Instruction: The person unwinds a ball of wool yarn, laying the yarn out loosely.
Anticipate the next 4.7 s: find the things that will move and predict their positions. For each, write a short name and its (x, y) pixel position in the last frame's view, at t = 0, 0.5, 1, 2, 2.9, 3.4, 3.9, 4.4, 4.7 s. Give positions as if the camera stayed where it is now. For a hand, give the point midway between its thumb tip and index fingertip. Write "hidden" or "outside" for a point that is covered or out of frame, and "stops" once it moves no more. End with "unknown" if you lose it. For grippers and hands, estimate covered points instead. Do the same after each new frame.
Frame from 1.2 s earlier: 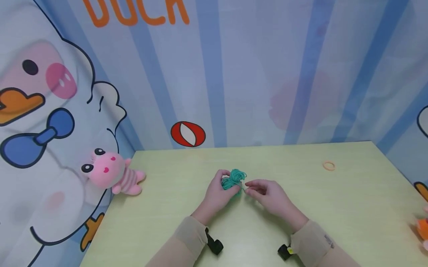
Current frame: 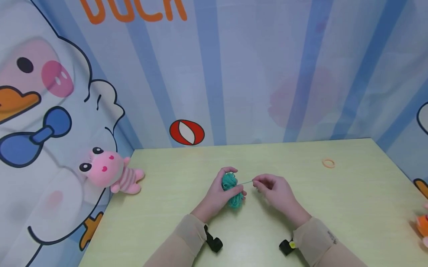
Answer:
ball of green wool yarn: (232, 190) (231, 189) (228, 188) (225, 185) (226, 184) (228, 186) (230, 188) stops
right hand: (250, 178) (256, 175) (264, 175) (273, 172) (288, 175) (261, 182) (244, 182) (256, 180) (264, 177)

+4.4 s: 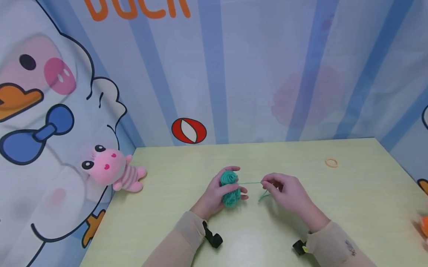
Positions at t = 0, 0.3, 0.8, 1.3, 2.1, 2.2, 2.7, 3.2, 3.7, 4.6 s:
right hand: (258, 179) (266, 176) (278, 173) (287, 173) (290, 172) (291, 171) (300, 175) (245, 181) (255, 176) (295, 166)

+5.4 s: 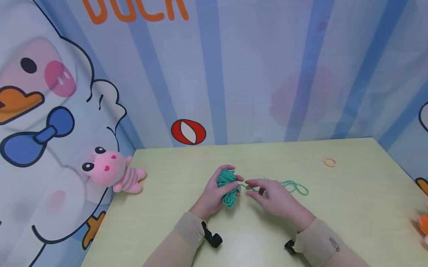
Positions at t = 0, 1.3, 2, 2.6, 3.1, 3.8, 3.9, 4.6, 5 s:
right hand: (244, 184) (294, 175) (240, 186) (282, 165) (299, 176) (237, 191) (237, 191) (277, 166) (296, 168)

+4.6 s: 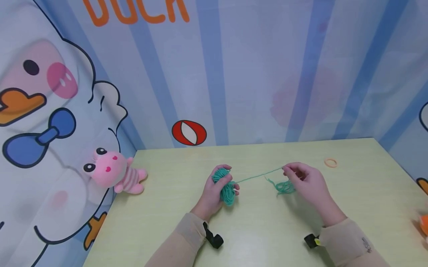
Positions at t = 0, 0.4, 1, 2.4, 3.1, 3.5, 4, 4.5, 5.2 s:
right hand: (278, 166) (296, 169) (273, 179) (301, 178) (236, 193) (261, 172) (294, 165) (299, 175) (234, 194)

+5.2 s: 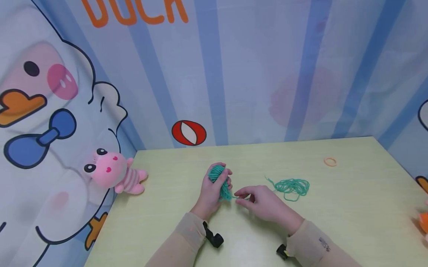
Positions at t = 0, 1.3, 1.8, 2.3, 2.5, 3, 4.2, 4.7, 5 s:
right hand: (234, 193) (300, 174) (275, 171) (238, 185) (244, 180) (279, 165) (281, 181) (244, 177) (232, 186)

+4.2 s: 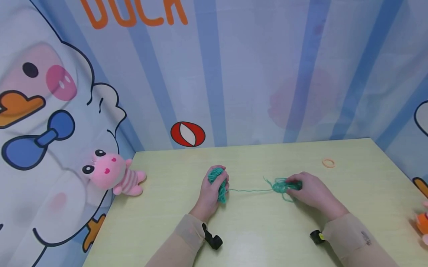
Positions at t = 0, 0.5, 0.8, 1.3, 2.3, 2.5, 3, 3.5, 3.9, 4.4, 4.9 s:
right hand: (279, 182) (243, 178) (231, 187) (259, 167) (285, 166) (252, 173) (236, 178) (272, 164) (293, 163) (285, 168) (234, 188)

